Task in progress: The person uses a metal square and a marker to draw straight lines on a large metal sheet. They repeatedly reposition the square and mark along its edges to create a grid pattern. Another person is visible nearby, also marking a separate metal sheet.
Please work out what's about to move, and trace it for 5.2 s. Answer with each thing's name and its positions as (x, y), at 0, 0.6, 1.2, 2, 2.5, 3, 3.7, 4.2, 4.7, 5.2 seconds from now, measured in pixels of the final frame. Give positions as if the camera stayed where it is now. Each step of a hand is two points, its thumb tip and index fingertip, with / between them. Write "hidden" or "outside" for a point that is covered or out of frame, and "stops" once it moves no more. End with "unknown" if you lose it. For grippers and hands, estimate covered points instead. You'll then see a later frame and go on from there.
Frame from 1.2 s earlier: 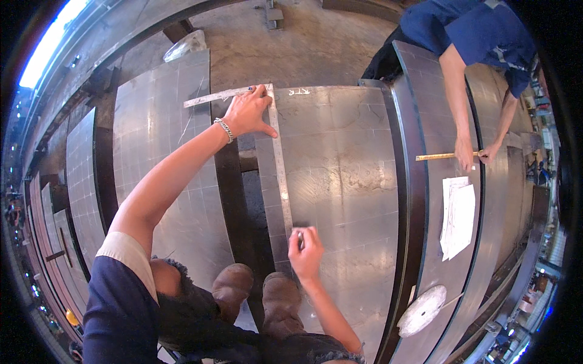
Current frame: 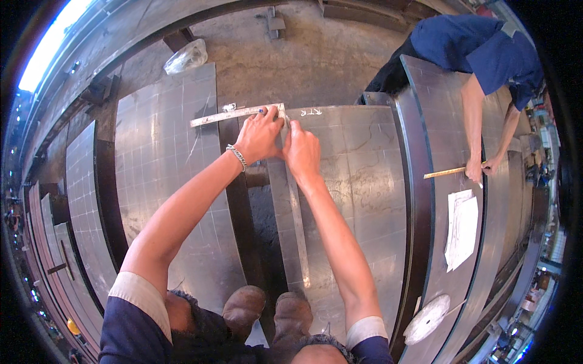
L-shaped metal square: (291, 173) (289, 169) (293, 167) (382, 173) (376, 185) (358, 180) (363, 192) stops
white chalk marker stick: (288, 121) (321, 173) (318, 256) (404, 285) (397, 288) (386, 283) (370, 277) (444, 305) (442, 290) hidden
thin dark pen: (262, 111) (264, 111) (254, 98) hidden hidden hidden hidden hidden hidden (210, 77)
left hand: (277, 149)/(279, 124) (287, 160)/(276, 125) (281, 134)/(272, 108) (322, 108)/(313, 99) (325, 119)/(324, 109) (268, 107)/(267, 88) (328, 91)/(323, 73) (321, 117)/(319, 108) (247, 100)/(246, 96) (207, 96)/(212, 95)
right hand: (290, 134)/(292, 128) (314, 175)/(320, 177) (301, 260)/(313, 258) (395, 280)/(403, 280) (383, 287)/(393, 286) (355, 280)/(364, 280) (371, 275)/(366, 276) (459, 294)/(444, 300) (447, 290)/(442, 292) (419, 311)/(423, 309)

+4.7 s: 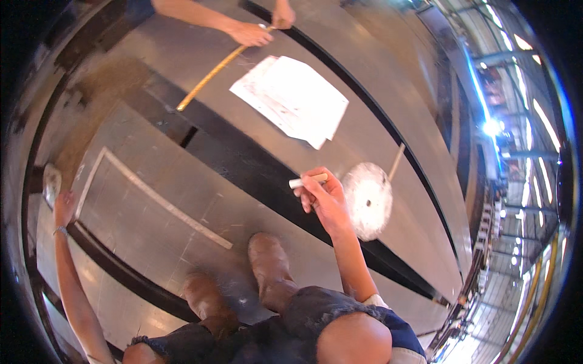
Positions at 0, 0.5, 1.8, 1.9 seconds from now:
left hand: (71, 195)/(70, 193) (59, 215)/(61, 212) (66, 222)/(67, 221) (66, 222)/(67, 221)
right hand: (313, 176)/(309, 182) (351, 202)/(352, 197) (358, 205)/(361, 191) (358, 205)/(361, 190)

